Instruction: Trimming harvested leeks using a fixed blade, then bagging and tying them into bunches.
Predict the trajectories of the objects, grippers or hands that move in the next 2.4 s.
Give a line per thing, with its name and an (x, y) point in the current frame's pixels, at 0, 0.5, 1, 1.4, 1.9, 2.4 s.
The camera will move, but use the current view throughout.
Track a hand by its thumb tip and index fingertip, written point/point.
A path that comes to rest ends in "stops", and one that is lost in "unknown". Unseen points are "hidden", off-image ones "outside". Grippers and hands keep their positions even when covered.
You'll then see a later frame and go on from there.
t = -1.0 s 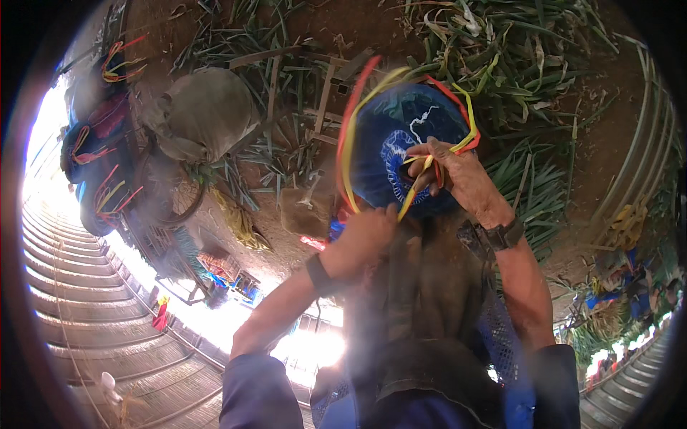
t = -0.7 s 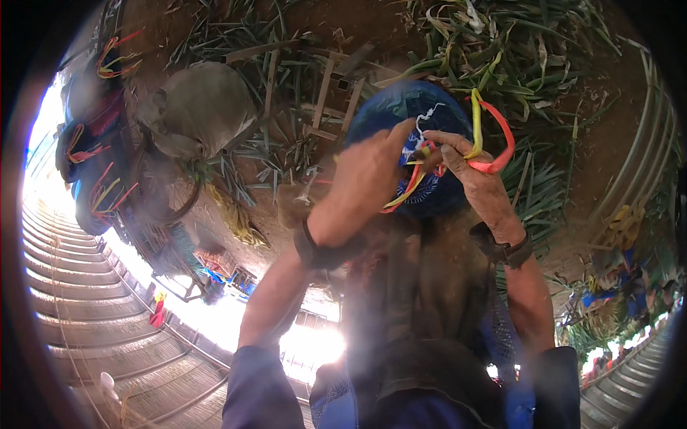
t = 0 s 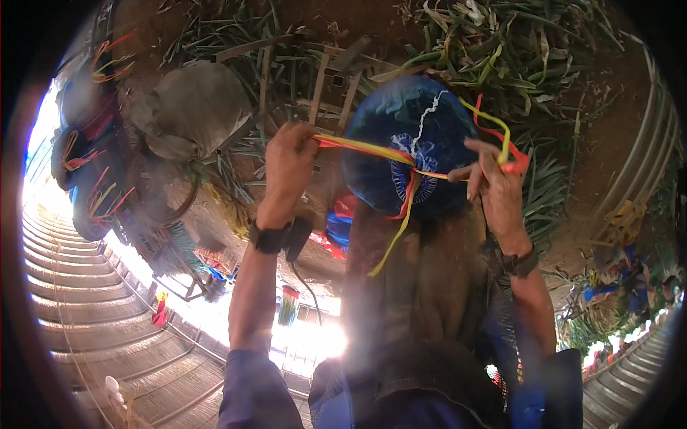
blue mesh bag of leeks: (411, 147) (411, 147) (411, 147) (411, 147) (414, 142) (502, 107)
red and yellow tie string: (412, 163) (427, 185) (442, 181) (440, 160) (427, 169) (558, 62)
left hand: (310, 141)/(312, 133) (406, 184)/(416, 168) (430, 144)/(441, 126) (432, 162)/(443, 161) (336, 139)/(337, 136) (509, 150)/(500, 151)
right hand: (480, 152)/(471, 141) (415, 191)/(409, 182) (441, 181)/(435, 170) (447, 156)/(446, 120) (466, 202)/(465, 191) (589, 139)/(592, 132)

